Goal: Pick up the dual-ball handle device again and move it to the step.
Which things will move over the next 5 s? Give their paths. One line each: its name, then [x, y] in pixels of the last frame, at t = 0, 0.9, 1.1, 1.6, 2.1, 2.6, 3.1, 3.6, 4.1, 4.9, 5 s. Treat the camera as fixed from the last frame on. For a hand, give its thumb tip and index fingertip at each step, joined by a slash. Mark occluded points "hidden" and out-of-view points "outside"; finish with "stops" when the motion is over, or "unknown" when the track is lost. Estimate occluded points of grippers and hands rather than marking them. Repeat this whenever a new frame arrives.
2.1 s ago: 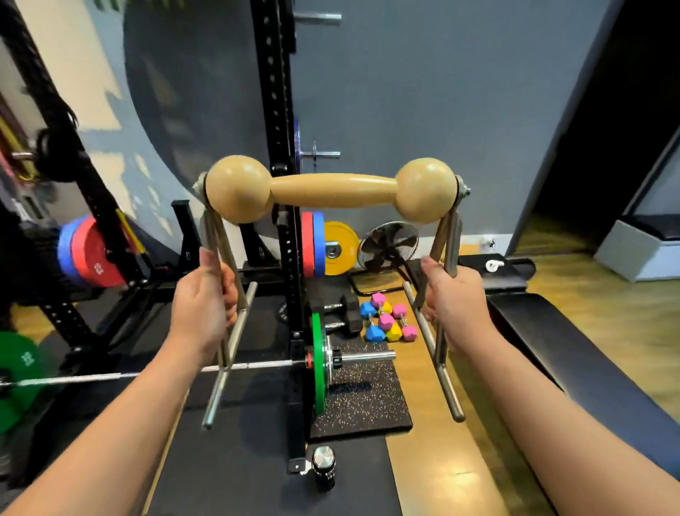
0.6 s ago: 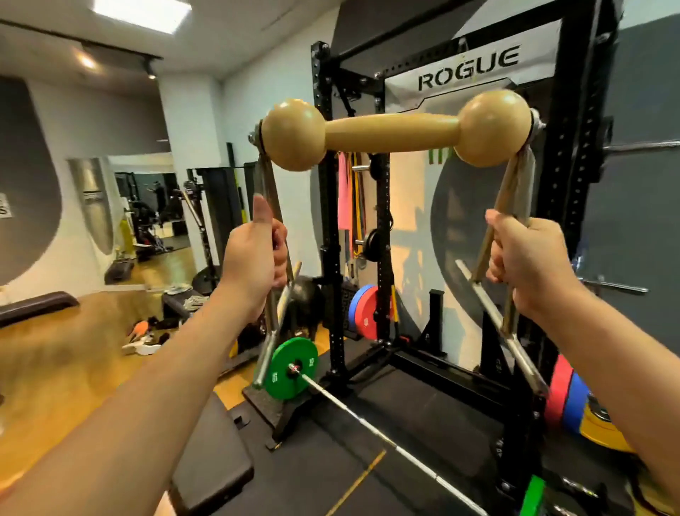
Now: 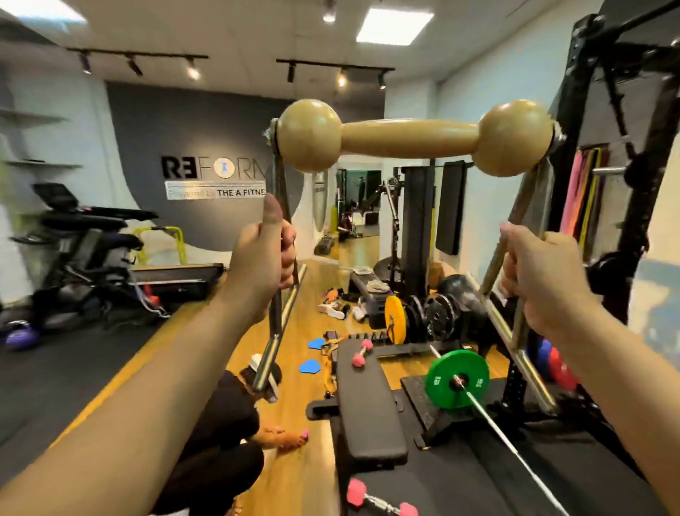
wooden dual-ball handle on metal legs: [409, 138] outside outside outside outside outside outside [3, 188] [94, 188] [164, 183] [172, 183]
left hand: [262, 193]/[278, 242] outside outside outside outside outside outside outside [64, 199]/[65, 210] [144, 191]/[144, 200] [154, 191]/[153, 200]
right hand: [494, 224]/[505, 247] [82, 228]/[90, 244] [16, 228]/[28, 243] outside outside outside outside [49, 211]/[45, 217] [123, 206]/[120, 211] [184, 198]/[181, 201] [192, 197]/[188, 201]

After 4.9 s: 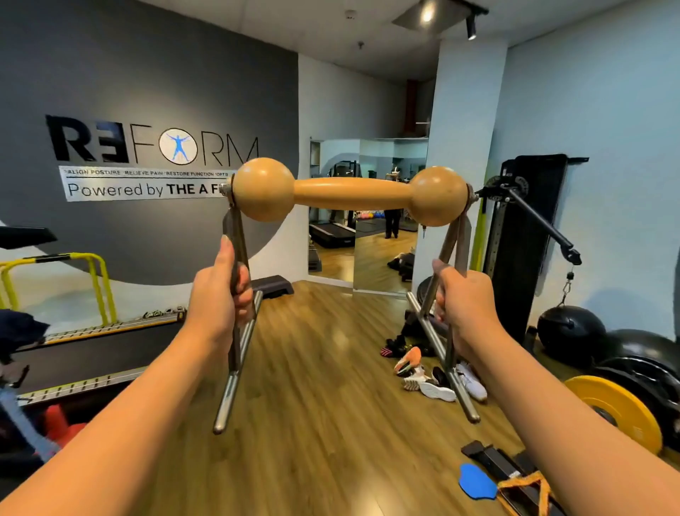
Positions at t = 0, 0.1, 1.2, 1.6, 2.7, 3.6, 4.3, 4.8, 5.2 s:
wooden dual-ball handle on metal legs: [352, 194] [352, 194] [332, 185] [319, 182] [296, 182] [293, 184] [280, 192] [273, 204] [268, 220]
left hand: [227, 237]/[235, 289] [258, 233]/[255, 275] [301, 206]/[299, 217] [293, 199]/[291, 207] [280, 194]/[280, 199] [279, 194]/[281, 199] [268, 201]/[269, 203] [263, 212]/[264, 213] [258, 227]/[260, 230]
right hand: [435, 263]/[443, 288] [426, 253]/[433, 275] [361, 210]/[363, 215] [344, 203]/[346, 207] [314, 195]/[315, 199] [306, 193]/[306, 197] [292, 201]/[293, 203] [284, 211]/[285, 213] [278, 228]/[279, 229]

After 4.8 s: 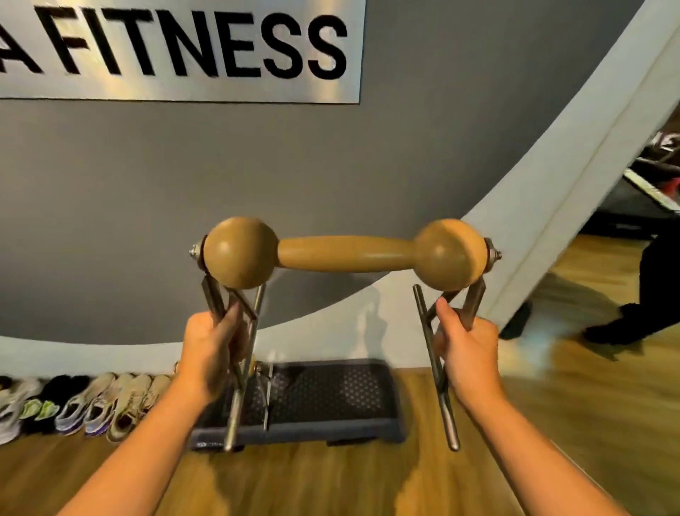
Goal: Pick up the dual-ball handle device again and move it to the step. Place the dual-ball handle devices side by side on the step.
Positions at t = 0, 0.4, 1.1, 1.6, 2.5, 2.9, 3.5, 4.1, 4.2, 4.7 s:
wooden dual-ball handle on metal legs: [345, 254] [336, 275] [339, 332] [339, 350] [341, 361] stops
left hand: [245, 296]/[237, 336] [277, 299]/[280, 324] [299, 346]/[302, 362] [303, 363]/[305, 377] [305, 375]/[305, 385] [306, 391]/[302, 387] [313, 361]/[308, 350] [255, 365]/[253, 342] [246, 371]/[245, 340] [232, 383]/[236, 352]
right hand: [443, 299]/[440, 332] [392, 300]/[391, 320] [378, 348]/[376, 362] [374, 362]/[372, 373] [373, 374]/[374, 386] [368, 396]/[373, 393] [333, 373]/[337, 356] [307, 369]/[322, 347] [310, 374]/[323, 345] [323, 378]/[327, 351]

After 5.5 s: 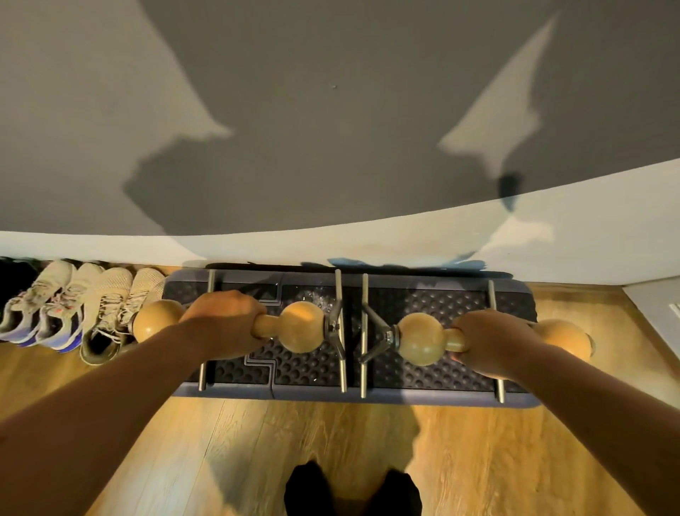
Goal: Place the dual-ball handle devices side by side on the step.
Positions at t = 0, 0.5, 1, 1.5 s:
wooden dual-ball handle on metal legs: [489, 342] [473, 340] stops
wooden dual-ball handle on metal legs: [229, 325] [253, 334] stops
left hand: [272, 331]/[260, 331] [296, 342]/[283, 336] [300, 342]/[283, 338] [302, 343]/[282, 336]
right hand: [451, 349]/[457, 347] [442, 346]/[441, 344] [436, 345]/[442, 345] [434, 346]/[443, 344]

